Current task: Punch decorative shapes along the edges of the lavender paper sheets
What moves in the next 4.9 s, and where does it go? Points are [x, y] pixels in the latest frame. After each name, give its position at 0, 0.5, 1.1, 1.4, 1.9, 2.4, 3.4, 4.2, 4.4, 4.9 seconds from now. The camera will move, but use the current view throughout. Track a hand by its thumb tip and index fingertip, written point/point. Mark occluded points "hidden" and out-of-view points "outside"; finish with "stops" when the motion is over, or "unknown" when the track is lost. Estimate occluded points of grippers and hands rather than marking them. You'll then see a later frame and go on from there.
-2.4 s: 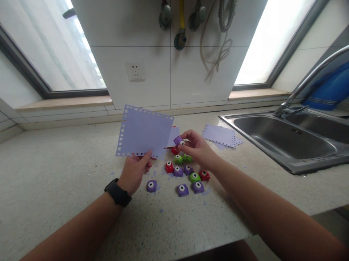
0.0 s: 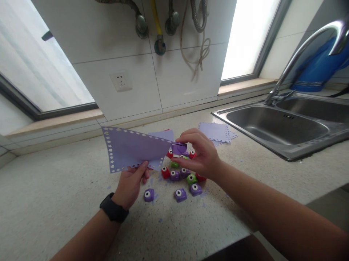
lavender paper sheet with punched edges: [137, 149] [136, 149] [144, 144] [145, 143] [140, 150] [138, 149] stops
purple craft punch: [179, 148] [175, 149] [168, 151] [166, 153] [164, 156] [164, 160] stops
left hand: [148, 162]/[148, 176] [147, 162]/[148, 177] [149, 163]/[148, 178] [149, 164]/[147, 169] [156, 169]/[153, 175] stops
right hand: [172, 160]/[176, 144] [170, 160]/[172, 145] [167, 154]/[169, 150] [165, 153]/[167, 155] [164, 157]/[165, 154] [162, 162]/[162, 158] [163, 163]/[162, 157] [163, 165]/[163, 158] stops

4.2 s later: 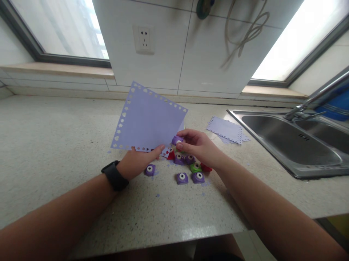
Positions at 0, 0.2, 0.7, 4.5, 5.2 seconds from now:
lavender paper sheet with punched edges: [149, 120] [149, 120] [150, 120] [144, 125] [143, 124]
purple craft punch: [177, 141] [177, 141] [177, 142] [187, 133] [184, 134]
right hand: [176, 145]/[175, 138] [175, 145]/[175, 139] [175, 146]/[175, 139] [184, 135]/[184, 136] [181, 136]/[179, 132]

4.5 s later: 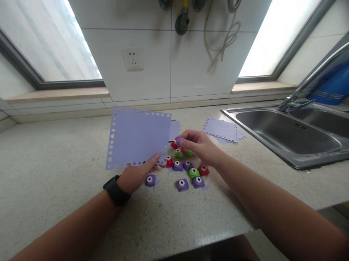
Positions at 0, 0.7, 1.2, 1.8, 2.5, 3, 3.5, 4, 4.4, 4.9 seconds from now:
lavender paper sheet with punched edges: [139, 138] [138, 137] [136, 135] [133, 132] [133, 134] [132, 133] [131, 131] [153, 130] [159, 124] [160, 122]
purple craft punch: [179, 141] [178, 141] [175, 146] [167, 161] stops
red craft punch: hidden hidden hidden hidden [211, 152] [211, 152] [211, 152] [217, 144] [221, 138] [225, 122]
purple craft punch: hidden hidden hidden hidden hidden [208, 157] [193, 162] stops
right hand: [177, 142]/[178, 143] [176, 143]/[174, 140] [172, 150]/[172, 149] [172, 150]/[168, 152] [207, 177]/[206, 172] [214, 174]/[197, 145] [192, 177]/[186, 156] [186, 157]/[185, 157] [191, 132]/[191, 139] [199, 123]/[198, 126]

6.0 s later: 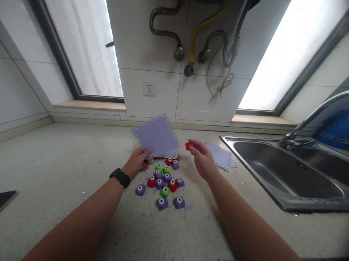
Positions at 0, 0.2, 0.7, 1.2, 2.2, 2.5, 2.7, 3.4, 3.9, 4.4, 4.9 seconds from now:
red craft punch: [189, 146] [192, 146] [190, 145] [190, 147] [192, 151] [192, 152] [193, 151] [196, 154] [198, 157] [196, 157] [193, 157]
right hand: [189, 146]/[190, 141] [195, 143]/[196, 144] [187, 150]/[192, 143] [187, 154]/[191, 145] [187, 154]/[192, 151] [188, 155]/[194, 152] [187, 155]/[191, 148] [187, 158]/[190, 152] [190, 159]/[189, 155] [187, 161]/[187, 154] [182, 164]/[181, 152]

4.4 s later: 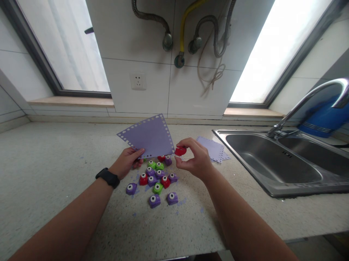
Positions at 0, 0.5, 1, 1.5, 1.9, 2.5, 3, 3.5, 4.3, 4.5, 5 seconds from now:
red craft punch: [181, 151] [177, 152] [177, 152] [177, 154] [177, 156] stops
right hand: [178, 156]/[177, 149] [173, 160]/[172, 147] [174, 161]/[169, 148] [167, 162]/[169, 151] [168, 163]/[169, 153] [166, 169]/[166, 153] [167, 166]/[168, 153] [167, 167]/[168, 153] stops

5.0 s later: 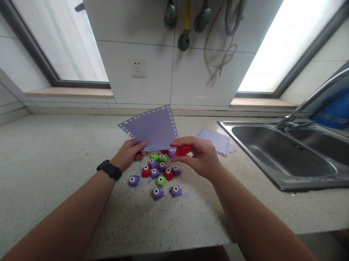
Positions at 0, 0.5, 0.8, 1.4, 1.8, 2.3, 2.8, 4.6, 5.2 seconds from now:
lavender paper sheet with punched edges: [152, 128] [152, 128] [150, 128] [148, 126] [152, 135] [144, 131] [144, 128] [150, 131] [138, 126]
red craft punch: [183, 150] [184, 150] [185, 142] [191, 130] [186, 133] [185, 136] [181, 156] hidden [194, 137]
right hand: [171, 162]/[171, 146] [171, 161]/[172, 147] [174, 156]/[176, 138] [183, 140]/[191, 127] [180, 142]/[186, 130] [182, 142]/[185, 135] [190, 162]/[186, 171] unknown

